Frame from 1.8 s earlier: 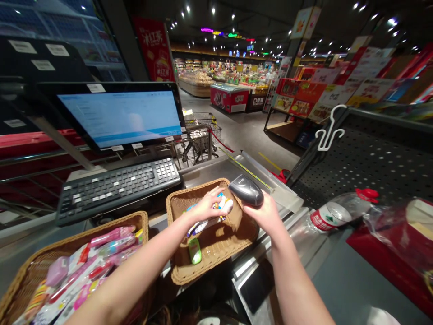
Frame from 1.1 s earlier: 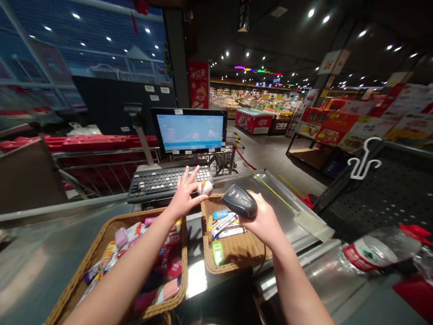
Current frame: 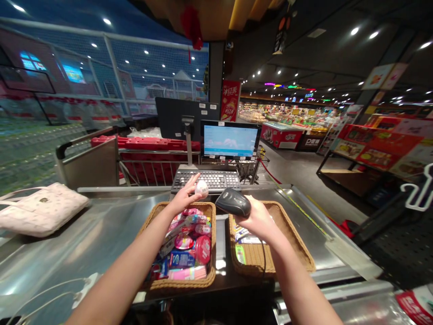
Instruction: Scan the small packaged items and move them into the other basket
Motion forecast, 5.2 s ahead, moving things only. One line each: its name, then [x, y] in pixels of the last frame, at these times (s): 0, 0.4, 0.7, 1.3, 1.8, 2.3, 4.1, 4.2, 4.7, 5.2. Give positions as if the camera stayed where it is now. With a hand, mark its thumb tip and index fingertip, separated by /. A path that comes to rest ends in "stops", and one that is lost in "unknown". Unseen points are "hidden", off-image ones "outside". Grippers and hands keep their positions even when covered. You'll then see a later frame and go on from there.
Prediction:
black handheld barcode scanner: [234, 203] [232, 210] [223, 215] [210, 222] [251, 212] [286, 210] [296, 205] [296, 205] [282, 204] [268, 206]
white and orange egg-shaped candy: [202, 189] [192, 197] [178, 214] hidden hidden hidden hidden hidden hidden hidden
light blue candy tube: [250, 214] [250, 214] [250, 214] [250, 214] [250, 214] [250, 214] [264, 216] [263, 208] [246, 199] [235, 212]
left hand: [202, 195]/[205, 191] [193, 205]/[194, 203] [182, 221]/[177, 222] [170, 267]/[168, 258] [192, 231]/[192, 228] [244, 214]/[245, 210] [259, 220]/[259, 216] [259, 214]/[260, 210] [239, 200]/[240, 201] [234, 216]/[234, 213]
right hand: [238, 215]/[238, 212] [237, 222]/[233, 217] [229, 228]/[227, 224] [215, 237]/[216, 233] [251, 226]/[250, 219] [284, 221]/[283, 218] [295, 217]/[294, 211] [295, 216]/[293, 209] [282, 215]/[281, 210] [269, 219]/[267, 211]

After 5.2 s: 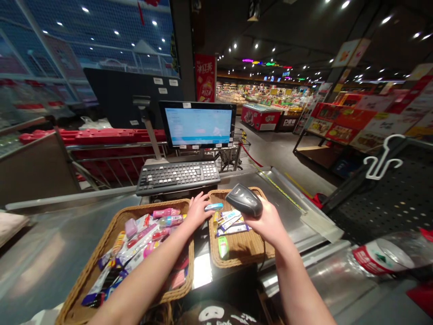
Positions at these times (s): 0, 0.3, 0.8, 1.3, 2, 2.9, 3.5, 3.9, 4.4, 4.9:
black handheld barcode scanner: [244, 201] [241, 203] [232, 208] [211, 208] [187, 221] [163, 235] [232, 209] [267, 204] [275, 195] [276, 192]
light blue candy tube: [214, 207] [213, 208] [201, 195] [181, 192] [149, 204] [142, 235] [151, 231] [158, 228] stops
left hand: [212, 212]/[212, 208] [210, 211]/[210, 208] [199, 197]/[198, 192] [179, 196]/[178, 190] [147, 208]/[146, 202] [129, 236]/[135, 230] [161, 221]/[165, 214] [222, 214]/[223, 209] [223, 226]/[225, 219] [231, 225]/[232, 218]
right hand: [245, 215]/[243, 207] [244, 216]/[240, 209] [237, 223]/[231, 210] [218, 223]/[213, 216] [195, 237]/[190, 231] [170, 253]/[166, 247] [232, 226]/[232, 216] [267, 218]/[267, 213] [276, 208]/[276, 203] [277, 205]/[276, 198]

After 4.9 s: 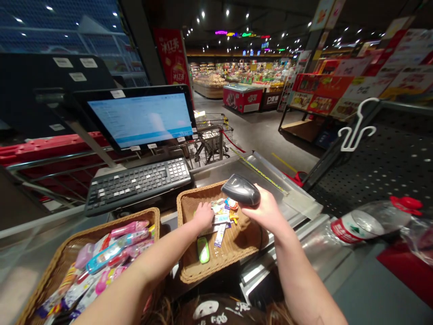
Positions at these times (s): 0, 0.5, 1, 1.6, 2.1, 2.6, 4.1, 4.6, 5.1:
black handheld barcode scanner: [241, 190] [241, 192] [234, 195] [193, 212] [158, 233] [142, 244] [109, 275] [195, 224] [234, 206]
long dark snack pack with blue and white label: [219, 218] [217, 217] [209, 202] [171, 194] [145, 200] [125, 207] [92, 299] [87, 295] [87, 295]
left hand: [209, 225]/[210, 217] [212, 218]/[214, 211] [196, 210]/[198, 201] [148, 211]/[147, 201] [114, 224]/[113, 213] [90, 236]/[88, 226] outside/[46, 324] [123, 259]/[126, 246] [214, 218]/[220, 213]
right hand: [243, 206]/[241, 198] [242, 208]/[241, 197] [233, 211]/[232, 201] [198, 229]/[193, 215] [169, 250]/[157, 237] [153, 262]/[143, 253] [117, 294]/[115, 286] [190, 245]/[197, 235] [231, 221]/[233, 215]

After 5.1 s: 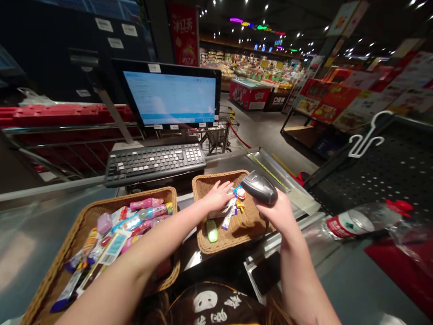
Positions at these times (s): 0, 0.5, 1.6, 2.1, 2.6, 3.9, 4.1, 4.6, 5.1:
black handheld barcode scanner: [259, 189] [266, 182] [251, 184] [243, 191] [236, 193] [182, 216] [174, 219] [156, 229] [173, 222]
white and purple candy stick: [228, 218] hidden [208, 197] [206, 200] [208, 182] [140, 183] [124, 190] [105, 219] hidden
left hand: [228, 202]/[233, 198] [234, 210]/[236, 204] [202, 201]/[201, 197] [201, 206]/[203, 200] [199, 189]/[197, 188] [131, 196]/[125, 199] [116, 205]/[111, 207] [106, 230]/[99, 230] [120, 218]/[117, 217]
right hand: [256, 202]/[257, 197] [263, 193]/[263, 189] [249, 196]/[249, 192] [241, 204]/[240, 198] [236, 207]/[235, 199] [189, 232]/[184, 224] [183, 235]/[178, 230] [166, 246]/[160, 238] [178, 238]/[178, 234]

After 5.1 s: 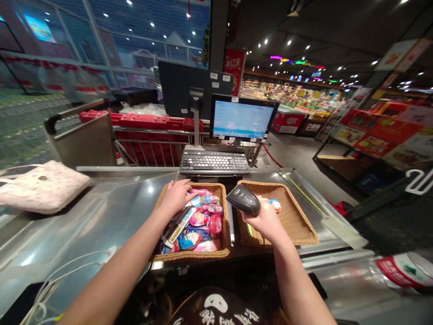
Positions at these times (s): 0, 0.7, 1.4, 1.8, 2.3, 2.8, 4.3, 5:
black handheld barcode scanner: [244, 200] [319, 202] [315, 193] [315, 194] [306, 193] [292, 194] [240, 202] [226, 204]
long dark snack pack with pink label: hidden hidden hidden [263, 207] [267, 196] [257, 179] [203, 176] [180, 199]
left hand: [197, 193]/[193, 193] [263, 211]/[263, 203] [260, 213]/[261, 209] [262, 208]/[261, 202] [260, 196]/[259, 193] [248, 182]/[247, 178] [191, 185]/[191, 180] [177, 202]/[172, 201]
right hand: [247, 212]/[247, 209] [313, 210]/[314, 207] [313, 203]/[312, 199] [313, 204]/[312, 200] [304, 203]/[304, 195] [290, 205]/[289, 198] [245, 215]/[241, 211] [230, 217]/[228, 212]

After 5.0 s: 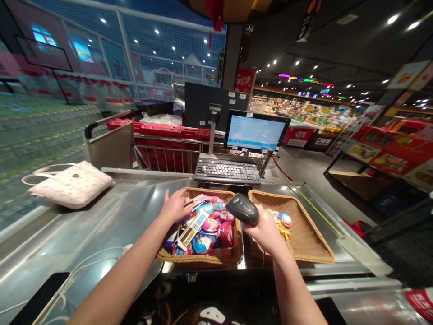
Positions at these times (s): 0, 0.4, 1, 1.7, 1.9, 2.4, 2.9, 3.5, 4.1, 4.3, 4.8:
black handheld barcode scanner: [242, 209] [261, 208] [331, 216] [341, 215] [341, 214] [337, 212] [310, 201] [273, 197] [264, 201] [262, 203] [256, 205]
yellow and orange lollipop: hidden hidden hidden [304, 212] [304, 212] [324, 195] [315, 173] [270, 171] [253, 177] [250, 180] [237, 183]
left hand: [192, 206]/[188, 205] [214, 195]/[209, 193] [273, 213]/[274, 210] unknown
right hand: [246, 222]/[244, 218] [265, 221]/[264, 217] [328, 227]/[329, 226] [339, 224]/[339, 221] [339, 223]/[339, 221] [335, 220]/[334, 218] [309, 212]/[309, 207] [279, 210]/[273, 199] [269, 214]/[263, 204] [267, 216]/[261, 207] [260, 217]/[256, 212]

